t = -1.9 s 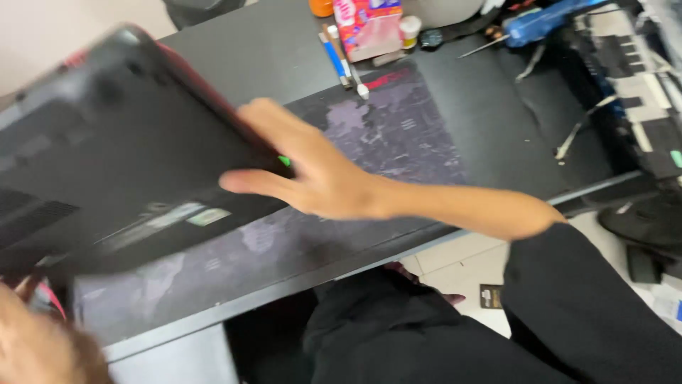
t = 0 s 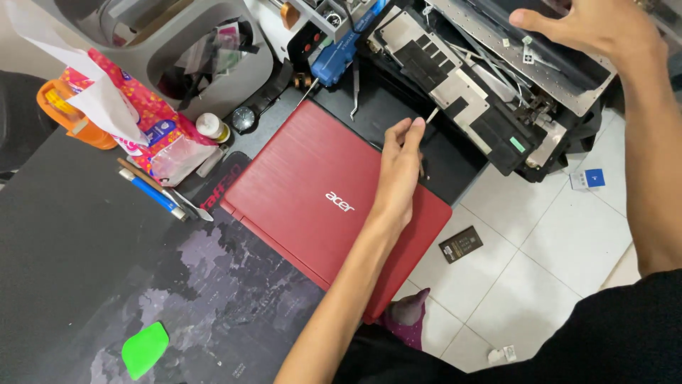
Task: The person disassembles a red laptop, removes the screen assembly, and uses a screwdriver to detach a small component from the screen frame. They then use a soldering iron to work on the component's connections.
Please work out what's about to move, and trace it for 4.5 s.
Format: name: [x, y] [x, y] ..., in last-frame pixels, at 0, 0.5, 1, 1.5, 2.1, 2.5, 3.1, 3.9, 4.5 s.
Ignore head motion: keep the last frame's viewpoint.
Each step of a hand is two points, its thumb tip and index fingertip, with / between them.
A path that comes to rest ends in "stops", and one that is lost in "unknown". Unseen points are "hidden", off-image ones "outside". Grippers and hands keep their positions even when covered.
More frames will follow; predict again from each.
left hand: [417, 123]/[413, 121] [417, 118]/[429, 124] [436, 118]/[432, 117] [435, 120]/[434, 116] [436, 121]/[432, 119] [438, 121]/[432, 117] [440, 120]/[440, 117] [441, 125]/[426, 120] [442, 137]/[435, 139]
right hand: [518, 26]/outside [510, 39]/[551, 22] [508, 35]/[535, 17] [508, 32]/[527, 6] [502, 38]/outside [501, 37]/outside [501, 39]/[529, 7] [634, 3]/[619, 18] [612, 24]/[597, 30]

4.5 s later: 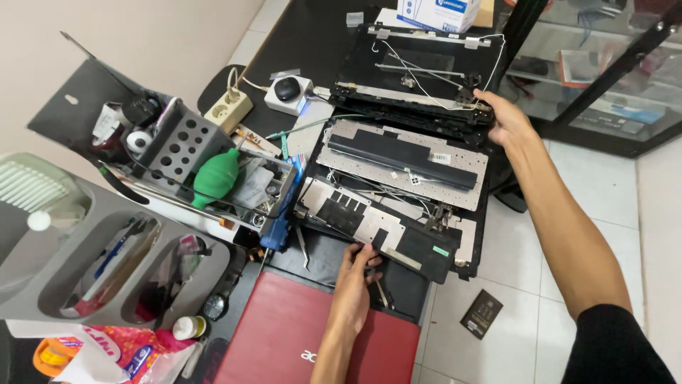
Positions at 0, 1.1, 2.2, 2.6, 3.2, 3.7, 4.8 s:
black laptop screen housing stack: [421, 69] [423, 77] outside outside outside outside outside
pair of long metal hinge brackets: [428, 75] [434, 63] [379, 154] outside outside outside outside
small silver circuit component: [409, 82] [410, 70] [347, 174] outside outside outside outside
left hand: [367, 246]/[368, 243] [365, 241]/[366, 241] [154, 313]/[226, 264] outside outside outside outside
right hand: [474, 90]/[467, 96] [492, 80]/[476, 81] [504, 184]/[488, 186] [333, 313]/[322, 323] outside outside outside

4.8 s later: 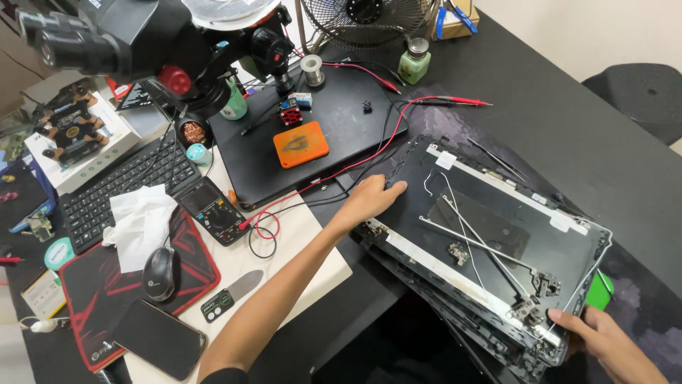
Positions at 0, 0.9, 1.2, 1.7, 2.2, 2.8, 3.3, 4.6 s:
pair of long metal hinge brackets: [485, 247] [486, 250] [492, 250] [500, 265] stops
small silver circuit component: [458, 254] [457, 252] [462, 249] [471, 266] stops
left hand: [404, 185]/[382, 194] [423, 187]/[402, 158] [427, 185]/[410, 150] [464, 192]/[443, 143] outside outside outside outside
right hand: [554, 310]/[557, 317] [534, 322]/[551, 339] [540, 324]/[553, 340] [551, 335]/[545, 340] outside outside outside unknown

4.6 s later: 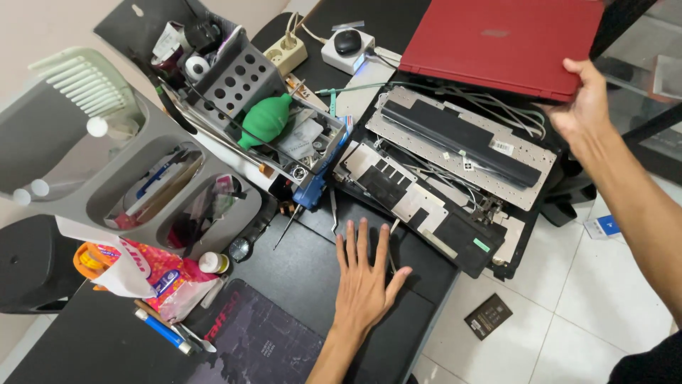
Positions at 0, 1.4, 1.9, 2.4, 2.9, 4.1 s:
red Acer laptop: [501, 37] [505, 52] hidden hidden hidden hidden
left hand: [408, 268]/[382, 226] [377, 243]/[358, 214] outside outside outside outside
right hand: [569, 62]/[556, 41] [466, 97]/[492, 45] outside outside outside outside

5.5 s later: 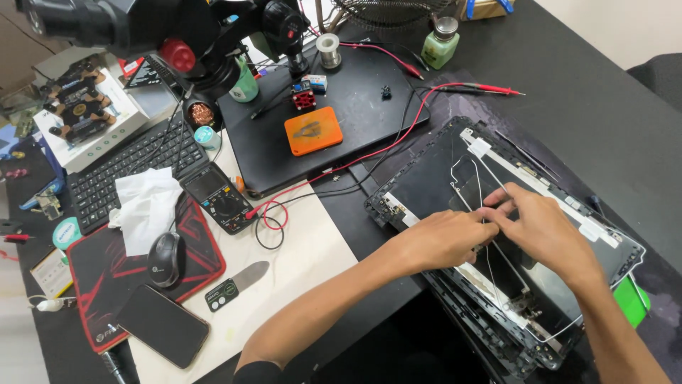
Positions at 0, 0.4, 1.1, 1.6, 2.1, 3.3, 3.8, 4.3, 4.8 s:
pair of long metal hinge brackets: [501, 226] [501, 216] [532, 234] [582, 212] [563, 212] [557, 74] [503, 79] [513, 70] [513, 70]
small silver circuit component: hidden [470, 251] [472, 223] [461, 181] [443, 175] [467, 151] [436, 141] [442, 137] [471, 159]
left hand: [471, 260]/[480, 241] [466, 243]/[489, 238] [461, 229]/[473, 214] [450, 187]/[460, 176] [436, 183]/[445, 172] [456, 149]/[469, 142] [421, 137]/[432, 132] [427, 132]/[439, 128] [458, 160]/[470, 156]
right hand: [487, 212]/[492, 202] [493, 223]/[488, 210] [511, 204]/[516, 209] [553, 207]/[544, 214] [553, 183]/[540, 209] [552, 90]/[561, 100] [502, 94]/[511, 90] [486, 117]/[488, 89] [466, 173]/[469, 137]

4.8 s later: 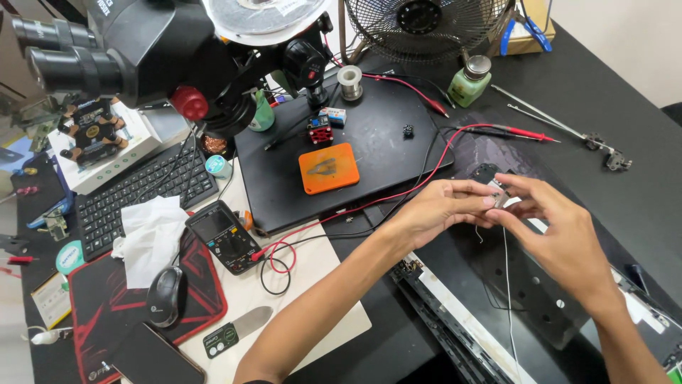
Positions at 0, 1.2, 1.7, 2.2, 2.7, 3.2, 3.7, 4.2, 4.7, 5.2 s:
small silver circuit component: [499, 195] [485, 194] [427, 170] [416, 174] [407, 162] stops
small black and blue component: [408, 131] [408, 131] [408, 131] [408, 131] [408, 131] [434, 124] [429, 102] [417, 107] [408, 103] [408, 103]
left hand: [486, 198]/[497, 193] [475, 192]/[482, 186] [423, 150]/[422, 143] [414, 147]/[412, 139] [410, 159]/[411, 154] [399, 178]/[410, 153] [397, 173]/[412, 155] [397, 153]/[401, 151] [389, 148]/[393, 145] [387, 149]/[391, 136]
right hand: [496, 214]/[499, 176] [496, 198]/[490, 182] [445, 155]/[444, 142] [421, 187]/[423, 175] [452, 148]/[447, 140] [430, 135]/[433, 121] [424, 112]/[428, 97] [428, 120]/[423, 99] [435, 134]/[431, 114] [485, 198]/[480, 169]

